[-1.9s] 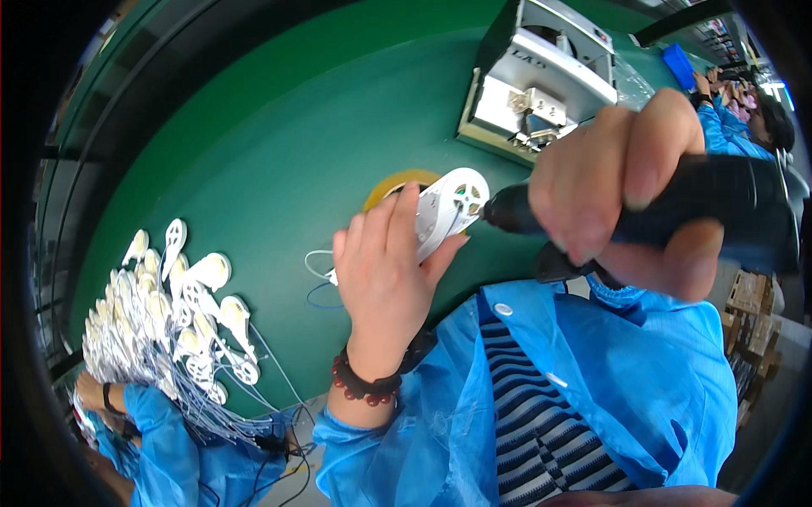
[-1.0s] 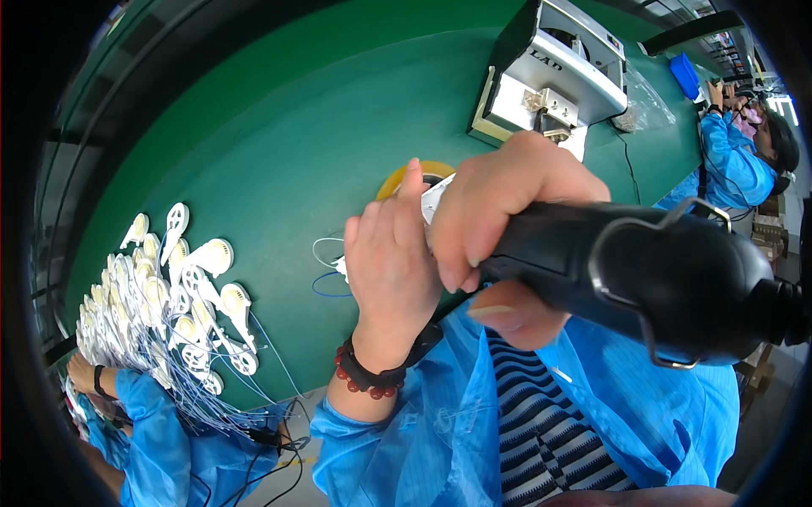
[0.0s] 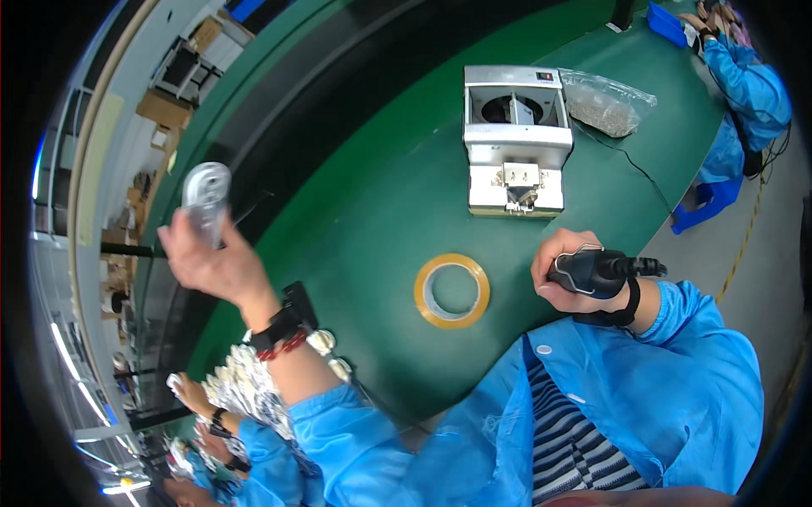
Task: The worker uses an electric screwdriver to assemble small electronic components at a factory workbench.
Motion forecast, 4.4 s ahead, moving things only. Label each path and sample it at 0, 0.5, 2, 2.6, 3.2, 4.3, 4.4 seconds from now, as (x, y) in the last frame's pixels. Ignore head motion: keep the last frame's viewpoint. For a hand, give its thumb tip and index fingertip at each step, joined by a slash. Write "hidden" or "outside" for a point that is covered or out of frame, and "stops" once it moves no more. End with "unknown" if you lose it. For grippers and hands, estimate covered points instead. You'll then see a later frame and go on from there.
black electric screwdriver: (591, 271) (612, 276) (470, 283) (460, 270) (453, 295) (463, 248) (465, 248)
white curved plastic housing with wires: (206, 209) (566, 23) stops
left hand: (234, 204)/(197, 197) (403, 244)/(391, 210) (433, 287)/(429, 282) (548, 314)/(547, 289) (562, 309)/(557, 302) (560, 299)/(530, 265) (560, 298)/(531, 265)
right hand: (538, 292)/(546, 268) (580, 328)/(570, 305) (471, 304)/(462, 269) (458, 299)/(460, 269) (456, 311)/(459, 284) (463, 281)/(462, 245) (465, 280)/(461, 245)

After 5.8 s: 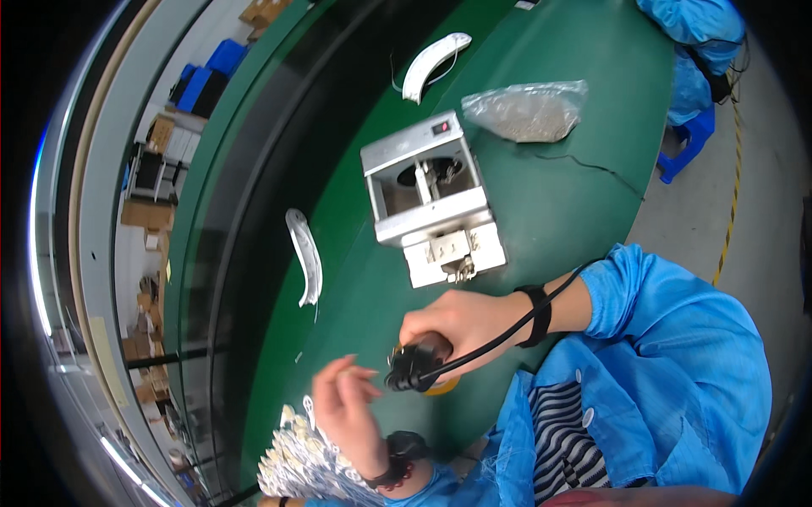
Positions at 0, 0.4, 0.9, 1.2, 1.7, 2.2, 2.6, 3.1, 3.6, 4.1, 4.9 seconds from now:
black electric screwdriver: (419, 359) (405, 357) (403, 362) (401, 360) (402, 362) (424, 375) (418, 387) (410, 388) (457, 339) (477, 304) (413, 366)
left hand: (357, 371)/(357, 361) (390, 352)/(379, 337) (432, 338)/(418, 326) (451, 307)/(439, 295) (434, 318)/(423, 308) (363, 287)/(360, 281) (361, 194)/(359, 181) (350, 209)/(333, 201) (398, 345)/(385, 328) (413, 330)/(411, 323) (406, 337)/(401, 331)
right hand: (434, 377)/(420, 351) (423, 373)/(409, 348) (418, 376)/(409, 351) (420, 376)/(410, 353) (421, 374)/(398, 356) (438, 386)/(426, 361) (434, 396)/(421, 368) (430, 398)/(418, 371) (444, 369)/(420, 342) (458, 343)/(443, 326) (430, 382)/(417, 359)

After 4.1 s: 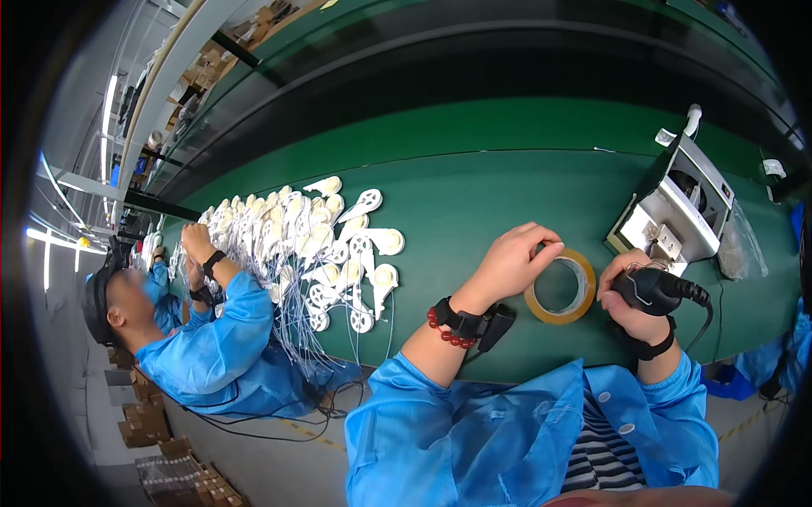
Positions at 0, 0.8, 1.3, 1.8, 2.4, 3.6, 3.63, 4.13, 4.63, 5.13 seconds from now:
black electric screwdriver: (650, 290) (577, 274) (576, 272) (576, 273) (577, 273) (579, 270) (580, 270) (574, 267) (578, 271) (579, 272)
left hand: (558, 249)/(556, 243) (528, 245)/(527, 237) (533, 246)/(533, 238) (531, 249)/(531, 240) (528, 248)/(528, 240) (530, 242)/(532, 235) (530, 242)/(532, 234) (528, 243)/(531, 235) (516, 241)/(519, 233) (517, 246)/(517, 236)
right hand: (598, 297)/(610, 275) (573, 300)/(582, 273) (569, 296)/(582, 275) (570, 297)/(582, 277) (570, 294)/(582, 276) (572, 292)/(583, 273) (571, 292)/(583, 273) (566, 289)/(578, 271) (570, 292)/(581, 273) (572, 294)/(584, 274)

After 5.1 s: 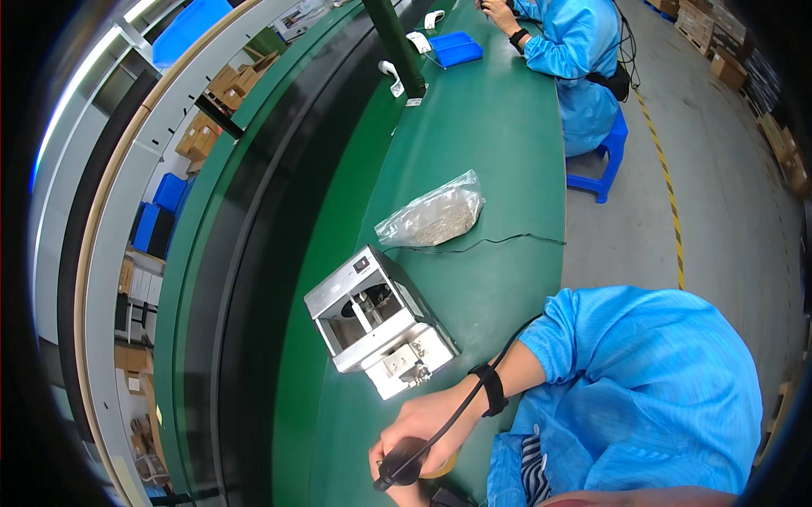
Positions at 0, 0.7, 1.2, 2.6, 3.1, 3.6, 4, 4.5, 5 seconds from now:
black electric screwdriver: (403, 461) (446, 407) (429, 400) (398, 460) (401, 467) (455, 366) (510, 353) (467, 384) (409, 381)
white curved plastic housing with wires: hidden hidden hidden hidden hidden outside (423, 453) (435, 444) (433, 444)
left hand: (397, 447)/(391, 440) (399, 425)/(396, 419) (396, 429)/(394, 425) (279, 499)/(268, 494) (267, 484)/(250, 489) outside (447, 451)/(396, 447) (466, 441)/(411, 436) (462, 439)/(409, 436)
right hand: (418, 474)/(409, 453) (443, 449)/(418, 431) (432, 435)/(419, 415) (412, 484)/(407, 456) (417, 481)/(411, 459) (440, 422)/(419, 401) (491, 382)/(482, 366) (465, 411)/(451, 377) (391, 393)/(381, 375)

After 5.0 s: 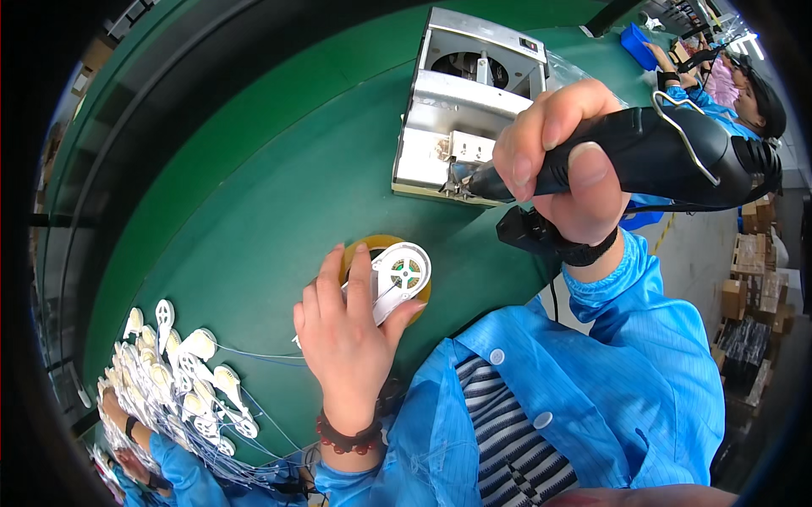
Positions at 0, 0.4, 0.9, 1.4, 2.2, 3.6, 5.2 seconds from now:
black electric screwdriver: (622, 157) (613, 157) (587, 135) (565, 285) (539, 254) (537, 230) (591, 112)
white curved plastic housing with wires: (381, 286) (381, 285) (402, 286) stops
left hand: (417, 303)/(361, 254) (417, 298)/(363, 253) (432, 301)/(385, 254) (430, 297)/(381, 267) (432, 300)/(385, 272) (436, 299)/(386, 269) (432, 299)/(379, 268)
right hand: (558, 150)/(549, 123) (560, 145)/(549, 121) (521, 142)/(501, 128) (479, 353)/(446, 236) (387, 325)/(403, 231) (476, 288)/(447, 199) (512, 113)/(502, 110)

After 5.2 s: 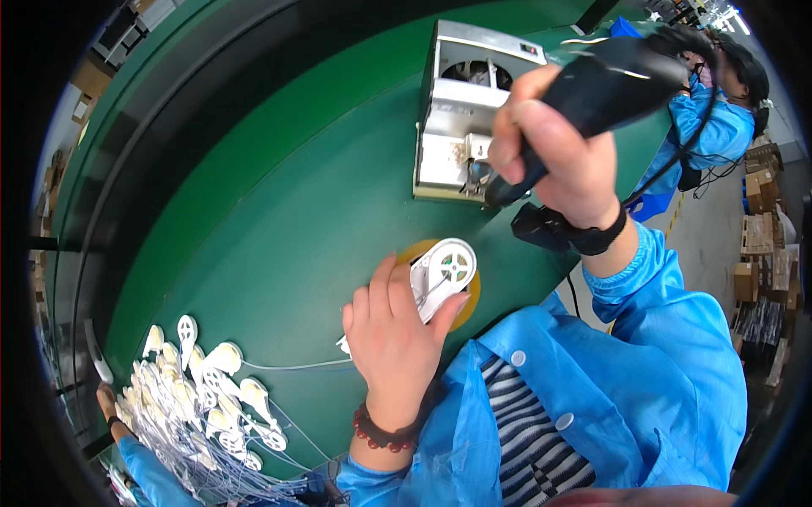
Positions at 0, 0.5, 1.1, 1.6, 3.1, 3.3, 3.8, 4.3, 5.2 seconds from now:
black electric screwdriver: (590, 104) (573, 310) (573, 308) (657, 185) (615, 131) (616, 130) (615, 158) (516, 361) (513, 345)
white curved plastic housing with wires: (428, 284) (426, 285) (427, 284) (423, 285) (424, 285) (425, 285) (421, 284) (417, 291) (413, 291)
left hand: (457, 297)/(404, 270) (450, 295)/(402, 269) (450, 292)/(403, 267) (451, 301)/(405, 269) (453, 298)/(403, 266) (455, 298)/(404, 267) (443, 308)/(396, 263) (429, 319)/(394, 269) (424, 321)/(396, 271)
right hand: (522, 111)/(512, 109) (552, 402)/(519, 297) (489, 378)/(489, 302) (656, 220)/(602, 159) (552, 133)/(533, 113) (550, 128)/(530, 111) (570, 160)/(534, 138) (489, 463)/(453, 351) (445, 415)/(413, 342)

